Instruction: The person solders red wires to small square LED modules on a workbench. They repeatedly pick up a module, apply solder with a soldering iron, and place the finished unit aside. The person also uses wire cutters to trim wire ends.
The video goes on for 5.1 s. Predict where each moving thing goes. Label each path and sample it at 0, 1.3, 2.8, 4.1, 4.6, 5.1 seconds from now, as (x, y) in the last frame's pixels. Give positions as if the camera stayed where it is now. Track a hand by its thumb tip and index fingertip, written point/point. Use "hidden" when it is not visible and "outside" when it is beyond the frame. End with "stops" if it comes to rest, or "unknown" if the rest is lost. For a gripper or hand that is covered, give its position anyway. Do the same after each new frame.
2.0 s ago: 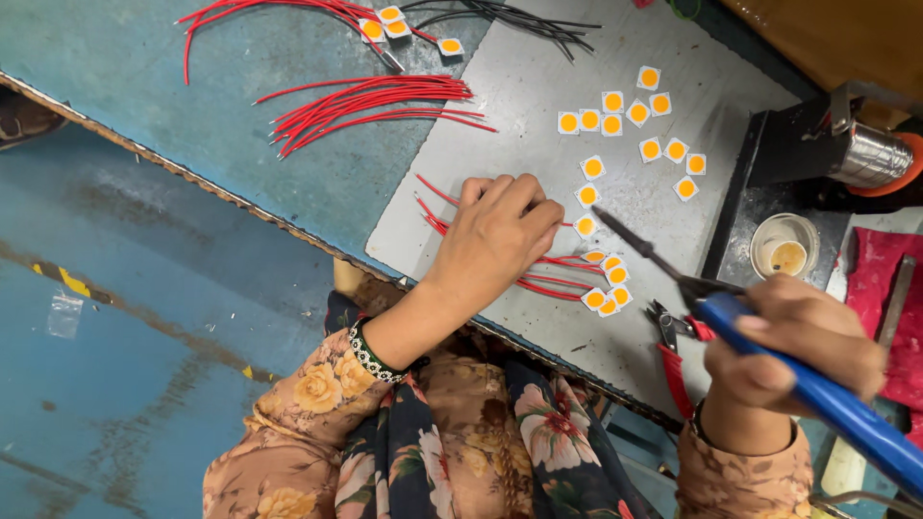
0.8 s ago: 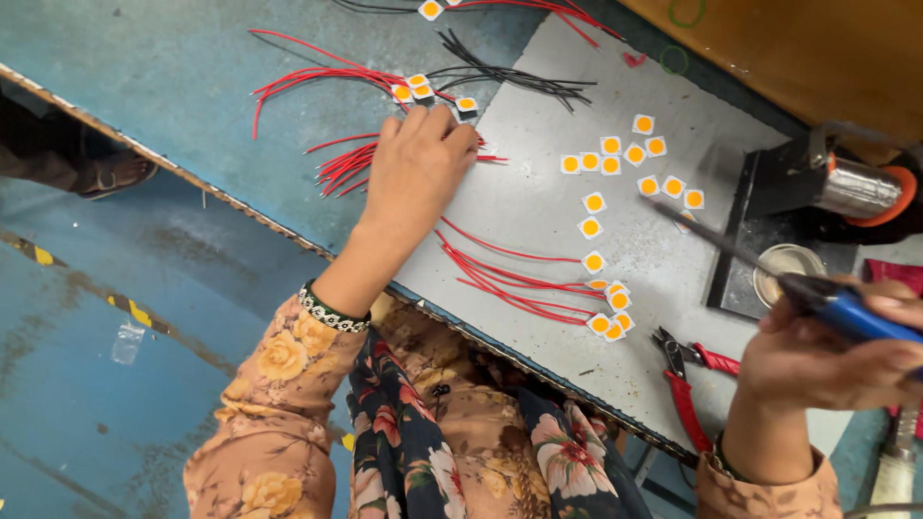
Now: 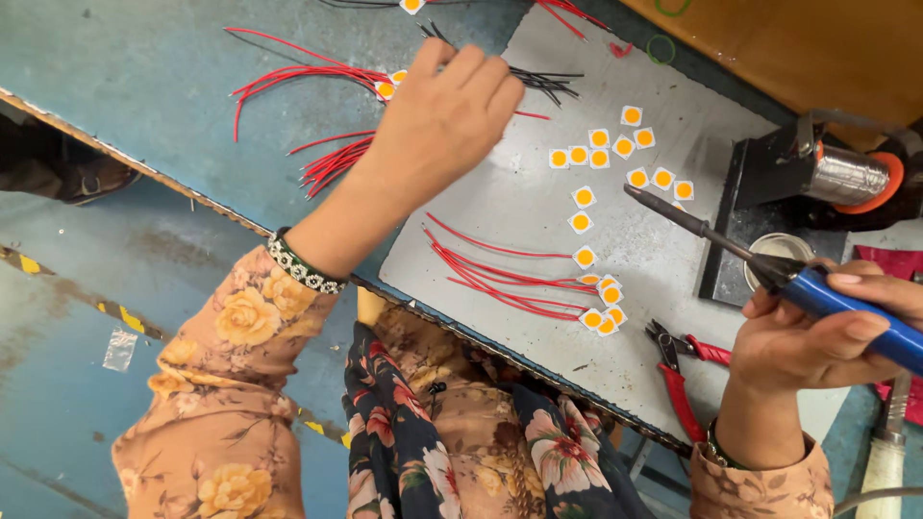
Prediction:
blue soldering iron: (800, 284) (718, 290) (704, 292) (763, 279) (767, 274) (774, 275)
red wire: (522, 114) (453, 180) (451, 186) (513, 214) stops
red wire: hidden (423, 165) (423, 165) (490, 134) (510, 138) (527, 141)
left hand: (493, 120)/(497, 110) (550, 219)/(546, 209) (547, 219)/(544, 211) (495, 166)/(483, 141) (507, 138)/(501, 133) (510, 122)/(508, 110)
right hand: (870, 322)/(858, 288) (692, 285)/(716, 253) (679, 286)/(702, 257) (809, 289)/(800, 271) (807, 270)/(798, 252) (802, 278)/(809, 250)

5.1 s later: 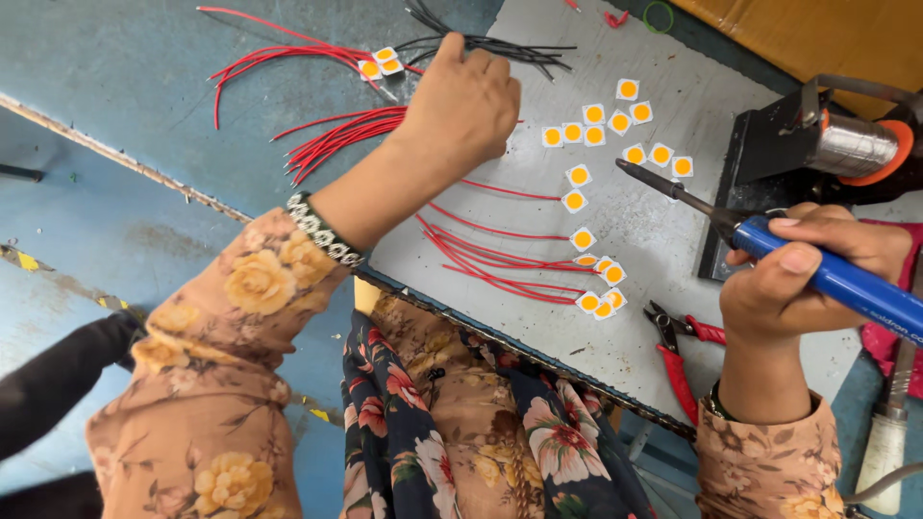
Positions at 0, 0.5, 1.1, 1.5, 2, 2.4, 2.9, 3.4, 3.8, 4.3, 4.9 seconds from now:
blue soldering iron: (772, 242) (761, 237) (699, 202) (686, 205) (685, 210) (682, 214) (695, 203) (762, 184) (772, 188) (774, 201) (816, 209)
red wire: (498, 189) (498, 189) (498, 189) (498, 189) (498, 189) (498, 189) (498, 189) (414, 170) (487, 208) stops
red wire: (516, 121) (435, 135) (437, 137) (435, 137) (436, 135) (434, 135) (431, 137) (415, 157) (490, 203) stops
red wire: hidden hidden hidden hidden hidden hidden hidden hidden hidden (441, 96) (456, 127)
square LED module: (578, 176) (578, 176) (578, 176) (578, 176) (578, 176) (578, 176) (578, 176) (570, 176) (580, 197) stops
left hand: (497, 102)/(495, 90) (528, 170)/(534, 161) (533, 168)/(534, 164) (534, 166)/(535, 163) (528, 167)/(536, 156) (532, 168)/(537, 154) (529, 170)/(537, 156) (525, 191)/(531, 181) (420, 114)/(417, 101) (430, 96)/(420, 92) (575, 113)/(575, 98)
right hand: (800, 243)/(807, 215) (802, 234)/(798, 210) (707, 202)/(730, 179) (685, 208)/(711, 174) (668, 207)/(706, 177) (665, 203)/(703, 173) (706, 207)/(759, 179) (814, 183)/(793, 179) (823, 188)/(812, 183) (822, 192)/(826, 182) (881, 211)/(885, 196)

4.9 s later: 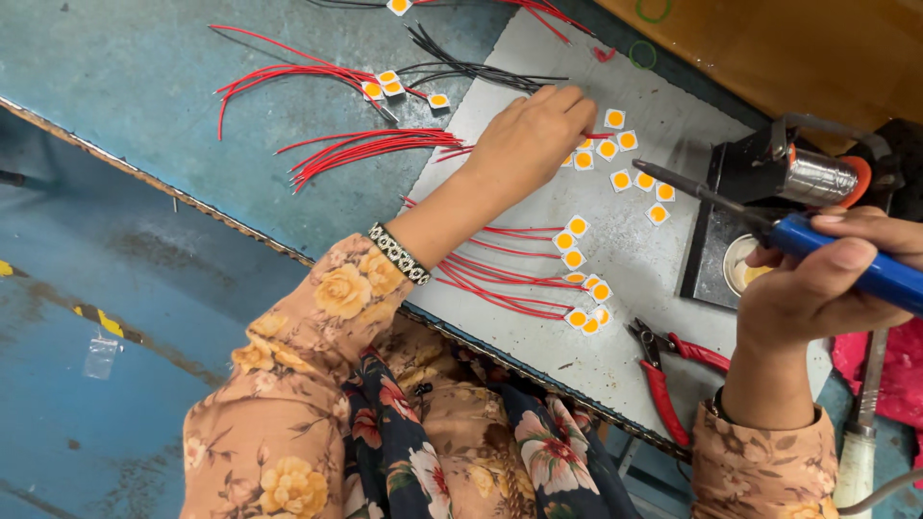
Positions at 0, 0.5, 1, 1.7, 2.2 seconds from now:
blue soldering iron: (800, 239) (830, 221) (770, 245) stops
red wire: (464, 151) (561, 153) (542, 157) (413, 182) (427, 186)
square LED module: (565, 159) (544, 187) (544, 187) (540, 191) (543, 216)
square LED module: (583, 159) (568, 191) stops
square LED module: (586, 143) (589, 174) stops
left hand: (576, 144)/(577, 130) (555, 164)/(550, 152) (528, 163)/(529, 154) (528, 192)/(542, 181) (547, 210)/(542, 184)
right hand: (859, 242)/(861, 230) (919, 250)/(860, 234) (833, 246)/(815, 232) stops

